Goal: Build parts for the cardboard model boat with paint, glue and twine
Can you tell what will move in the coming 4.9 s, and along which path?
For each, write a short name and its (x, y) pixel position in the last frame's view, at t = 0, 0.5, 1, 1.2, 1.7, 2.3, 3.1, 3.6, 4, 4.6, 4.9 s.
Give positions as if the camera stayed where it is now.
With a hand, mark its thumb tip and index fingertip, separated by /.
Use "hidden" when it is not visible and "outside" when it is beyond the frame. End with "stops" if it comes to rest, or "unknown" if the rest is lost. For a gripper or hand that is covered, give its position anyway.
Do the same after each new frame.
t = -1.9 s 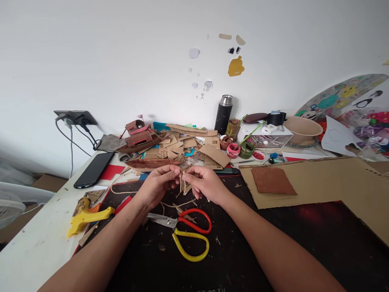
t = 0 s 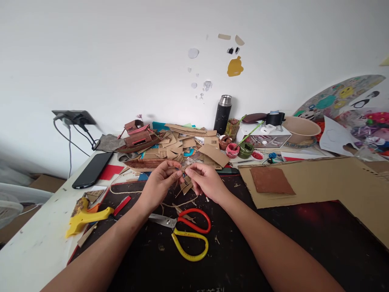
brown cardboard boat hull: (148, 164) (148, 164) (148, 164) (148, 164) (148, 164) (153, 166) (159, 179) stops
left hand: (185, 171)/(181, 168) (187, 175)/(182, 170) (188, 175)/(183, 171) (189, 179)/(186, 172) (173, 175)/(171, 178) (166, 169)/(166, 168) (176, 175)/(175, 176) (178, 173)/(176, 175) (179, 179)/(176, 176) stops

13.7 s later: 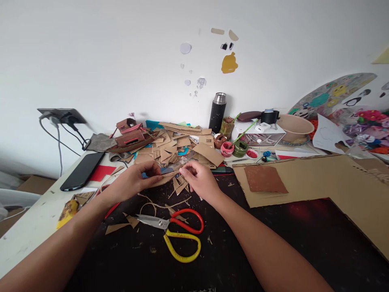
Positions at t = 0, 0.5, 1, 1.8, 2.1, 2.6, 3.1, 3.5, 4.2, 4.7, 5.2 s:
brown cardboard boat hull: (151, 182) (152, 184) (150, 183) (151, 184) (151, 180) (139, 161) (135, 166) stops
small thin cardboard strip: (171, 172) (172, 173) (171, 173) (171, 173) (174, 167) (177, 161) (177, 162) (176, 165) (172, 171) (173, 174) (175, 177)
left hand: (165, 176)/(159, 177) (166, 176)/(160, 179) (166, 176)/(159, 178) (165, 177)/(160, 177) (163, 175)/(162, 170) (154, 164)/(158, 162) (172, 183)/(167, 186) (172, 190)/(169, 193) (167, 170)/(170, 171) (171, 176)/(171, 178) (172, 180)/(176, 181)
right hand: (180, 169)/(182, 173) (182, 171)/(183, 173) (180, 174)/(179, 171) (181, 172)/(180, 175) (184, 167)/(183, 170) (186, 165)/(185, 168) (185, 166)/(184, 168) (183, 168)/(182, 170) (178, 177)/(178, 177) stops

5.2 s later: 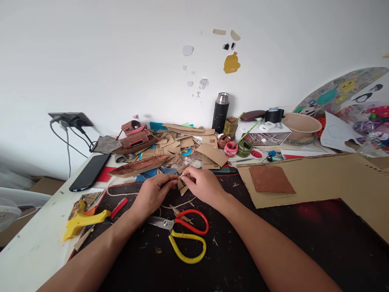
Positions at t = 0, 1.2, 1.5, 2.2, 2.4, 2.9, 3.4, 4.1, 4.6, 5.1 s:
small thin cardboard strip: (179, 178) (177, 179) (178, 179) (179, 178) (179, 178) (172, 170) (165, 165) (178, 179) (179, 182) (181, 183)
thin red paintbrush: hidden hidden hidden hidden (201, 198) (200, 191) (201, 194) (202, 198) (202, 198) (197, 186)
left hand: (176, 181)/(180, 181) (182, 180)/(178, 190) (183, 180)/(180, 189) (183, 181)/(174, 195) (183, 182)/(174, 195) (174, 174)/(172, 184) (168, 169)/(169, 176) (182, 183)/(176, 195) (183, 184)/(182, 186) (181, 185)/(180, 189)
right hand: (183, 178)/(182, 179) (178, 178)/(179, 180) (179, 177)/(180, 181) (180, 175)/(180, 180) (182, 173)/(182, 178) (185, 166)/(188, 173) (186, 162)/(195, 178) (178, 174)/(180, 179) (179, 174)/(181, 181) (188, 160)/(192, 169)

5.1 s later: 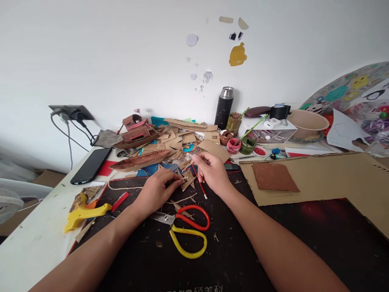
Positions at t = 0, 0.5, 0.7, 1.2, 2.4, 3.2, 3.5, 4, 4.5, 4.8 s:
small thin cardboard strip: (183, 178) (182, 182) (182, 178) (181, 176) (183, 175) (182, 172) (180, 154) (184, 163) (185, 167) (184, 168)
thin red paintbrush: (199, 182) (201, 186) (202, 186) (203, 193) (204, 194) (203, 188) (204, 190) stops
left hand: (183, 180)/(181, 185) (183, 182)/(182, 181) (181, 177)/(181, 174) (183, 178)/(181, 183) (183, 179)/(180, 179) (180, 175)/(175, 180) (179, 159)/(174, 164) (187, 167)/(183, 173) stops
right hand: (190, 155)/(194, 164) (188, 157)/(193, 166) (186, 159)/(190, 168) (181, 169)/(183, 175) (182, 168)/(184, 173) (184, 163)/(188, 167) (184, 163)/(188, 167) (183, 164)/(186, 168) stops

